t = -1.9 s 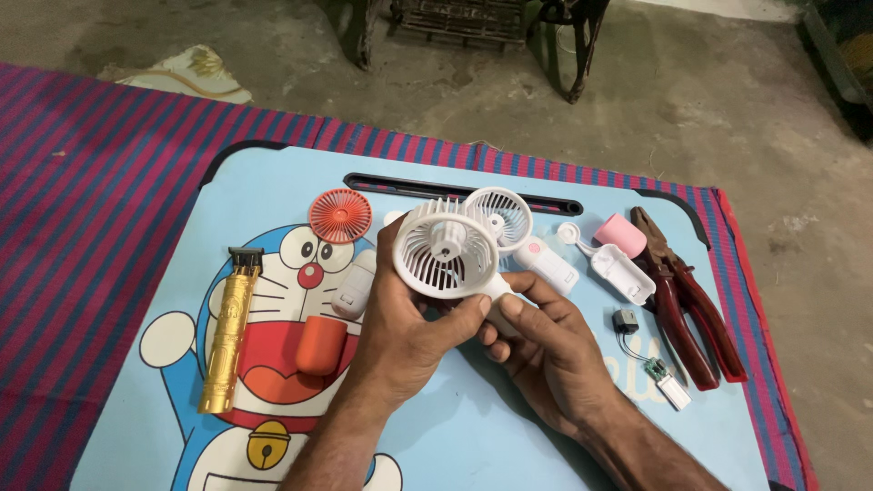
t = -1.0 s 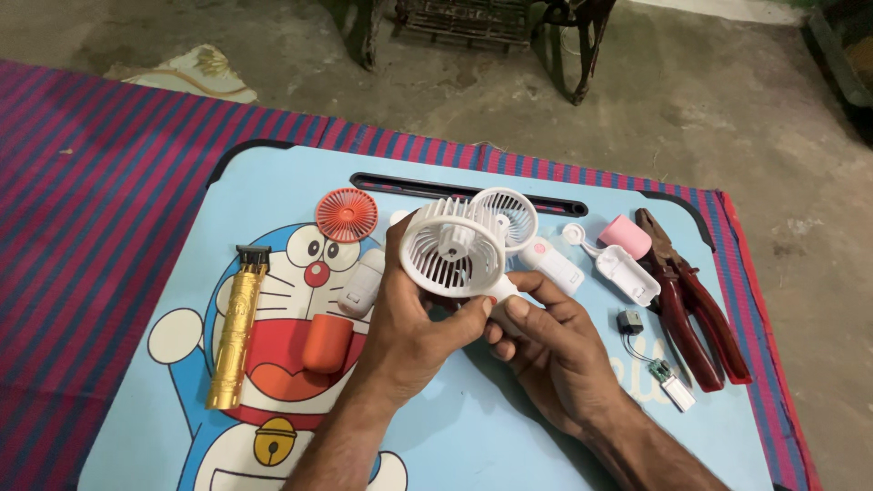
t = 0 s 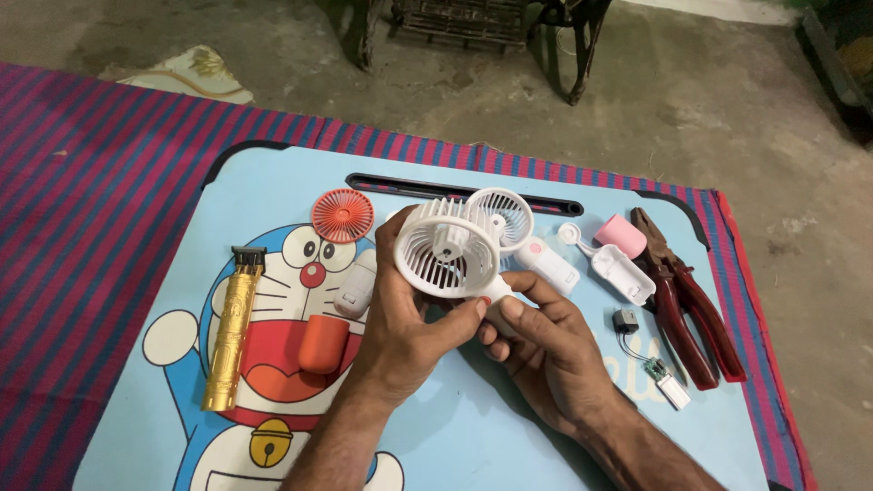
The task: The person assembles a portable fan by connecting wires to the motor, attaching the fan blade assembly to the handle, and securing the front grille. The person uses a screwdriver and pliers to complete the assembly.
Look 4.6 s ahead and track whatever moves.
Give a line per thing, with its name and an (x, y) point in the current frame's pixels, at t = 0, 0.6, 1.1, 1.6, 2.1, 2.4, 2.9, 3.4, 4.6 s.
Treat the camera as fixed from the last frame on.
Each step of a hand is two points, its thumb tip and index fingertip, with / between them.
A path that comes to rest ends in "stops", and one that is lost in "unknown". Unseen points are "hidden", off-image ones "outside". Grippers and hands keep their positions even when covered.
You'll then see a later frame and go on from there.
left hand: (475, 305)/(433, 214) (475, 305)/(432, 216) (478, 307)/(436, 218) (474, 306)/(430, 214) (476, 296)/(430, 213) (466, 283)/(434, 220) (473, 303)/(430, 214) (468, 303)/(426, 218) (438, 288)/(425, 218)
right hand: (510, 302)/(489, 285) (509, 303)/(489, 285) (508, 303)/(488, 286) (508, 302)/(487, 285) (514, 299)/(496, 280) (503, 313)/(500, 287) (502, 330)/(508, 296) (493, 333)/(500, 300) (486, 329)/(495, 301)

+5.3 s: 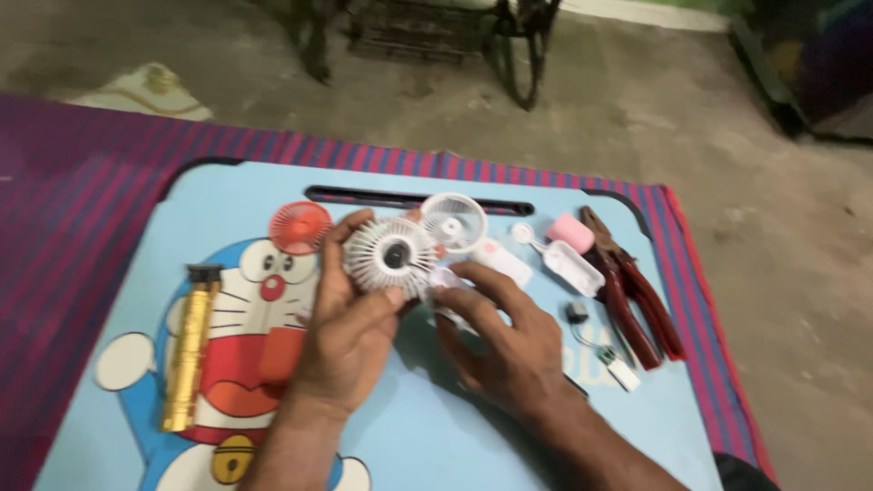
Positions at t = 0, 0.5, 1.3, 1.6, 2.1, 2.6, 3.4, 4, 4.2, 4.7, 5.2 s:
white handheld fan body: (401, 267) (405, 267) (403, 268) (395, 268) (358, 280) (313, 281) (220, 275) (218, 289) (215, 292) (220, 292) (226, 293)
white fan handle back cover: (310, 308) (310, 308) (310, 308) (310, 308) (310, 308) (310, 308) (310, 308) (310, 308) (310, 308) (323, 325) (321, 330)
left hand: (396, 295)/(371, 213) (399, 306)/(374, 213) (400, 307)/(373, 209) (393, 306)/(364, 210) (359, 307)/(323, 216) (310, 311)/(276, 215) (200, 303)/(170, 209) (196, 320)/(167, 223) (198, 323)/(169, 222) (201, 328)/(180, 224) (205, 326)/(183, 222)
right hand: (443, 316)/(441, 290) (444, 321)/(447, 292) (439, 320)/(444, 293) (426, 338)/(453, 286) (507, 332)/(501, 284) (528, 318)/(514, 288) (444, 335)/(436, 316) (357, 351)/(347, 306) (338, 348)/(355, 312) (314, 337)/(349, 310) (322, 347)/(340, 314)

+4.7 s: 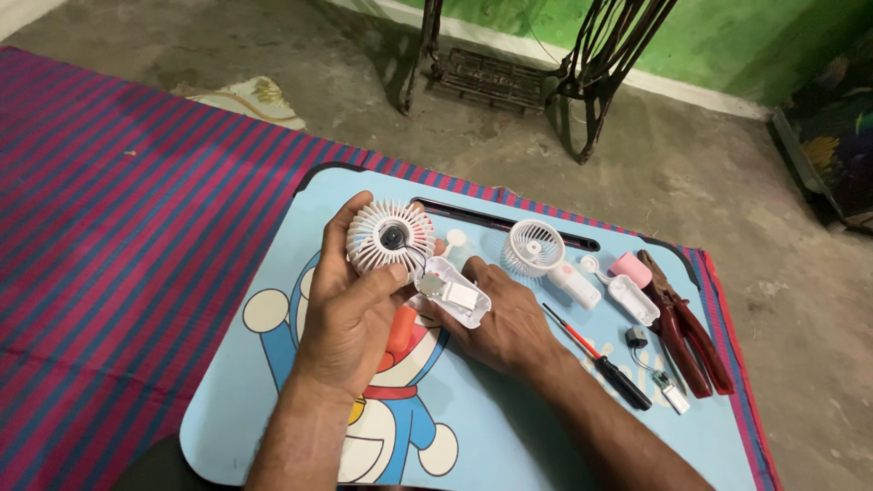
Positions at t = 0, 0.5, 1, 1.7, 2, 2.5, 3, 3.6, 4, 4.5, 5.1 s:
white handheld fan body: (401, 250) (404, 251) (393, 250) (392, 250) (393, 252) (408, 254) (424, 256) (432, 258) stops
white fan handle back cover: (426, 304) (427, 307) (471, 311) (501, 311) (508, 305) (529, 265) (517, 265) (502, 280) (488, 282) (481, 282) (479, 281)
left hand: (395, 272)/(372, 195) (398, 271)/(373, 194) (387, 268)/(361, 194) (385, 269)/(360, 195) (385, 271)/(360, 195) (405, 272)/(379, 199) (427, 269)/(390, 209) (434, 271)/(402, 210) (439, 273)/(409, 210) stops
right hand: (426, 310)/(453, 295) (435, 318)/(449, 295) (468, 336)/(475, 318) (496, 343)/(517, 301) (505, 335)/(526, 299) (526, 301)/(550, 259) (515, 299)/(538, 257) (503, 310)/(524, 280) (496, 312)/(512, 283) (492, 312)/(504, 282) (491, 315)/(502, 284)

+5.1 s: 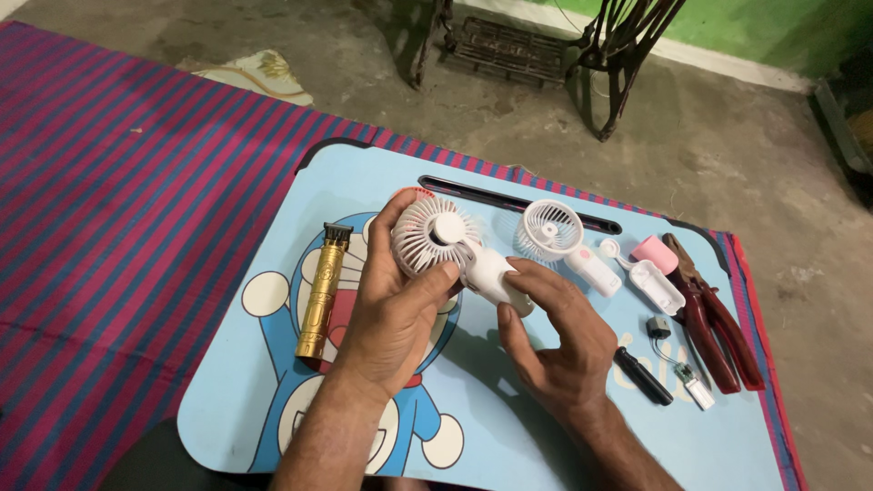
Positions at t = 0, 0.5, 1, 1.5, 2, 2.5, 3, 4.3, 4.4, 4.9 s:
white fan handle back cover: (488, 271) (487, 274) (487, 275) (483, 278) (485, 281) (479, 287) (480, 287) (492, 290) stops
left hand: (446, 267)/(416, 196) (446, 269)/(416, 195) (448, 266)/(415, 195) (438, 251)/(414, 198) (442, 256)/(417, 202) (430, 244)/(413, 211) (435, 245)/(413, 210) (454, 253)/(429, 209) stops
right hand: (501, 307)/(513, 274) (501, 308)/(511, 274) (500, 307)/(509, 274) (496, 313)/(505, 279) (501, 312)/(509, 271) (495, 320)/(500, 277) (494, 321)/(503, 278) (507, 307)/(491, 285) (507, 307)/(491, 285) (498, 308)/(491, 276)

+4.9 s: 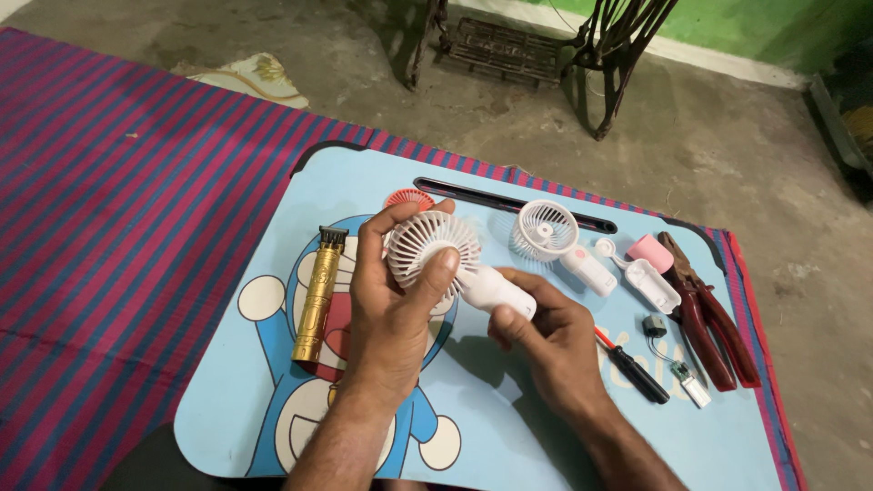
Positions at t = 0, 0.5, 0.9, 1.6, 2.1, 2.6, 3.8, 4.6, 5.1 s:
white handheld fan body: (445, 259) (450, 261) (445, 258) (449, 261) (450, 262) (448, 262) (447, 259) (470, 269) (476, 265)
white fan handle back cover: (490, 289) (501, 291) (496, 286) (510, 276) hidden hidden hidden hidden hidden
left hand: (449, 254)/(420, 205) (435, 252)/(423, 205) (433, 248)/(419, 215) (480, 289)/(436, 225) (483, 287)/(433, 223) (481, 285)/(430, 223) (490, 286)/(421, 218) (494, 301)/(450, 221) (493, 292)/(469, 234)
right hand: (494, 308)/(487, 277) (521, 297)/(512, 268) (512, 307)/(512, 266) (511, 307)/(510, 274) (510, 306)/(505, 281) (508, 305)/(502, 279) (498, 312)/(495, 275) (514, 295)/(499, 273) (521, 293)/(496, 278)

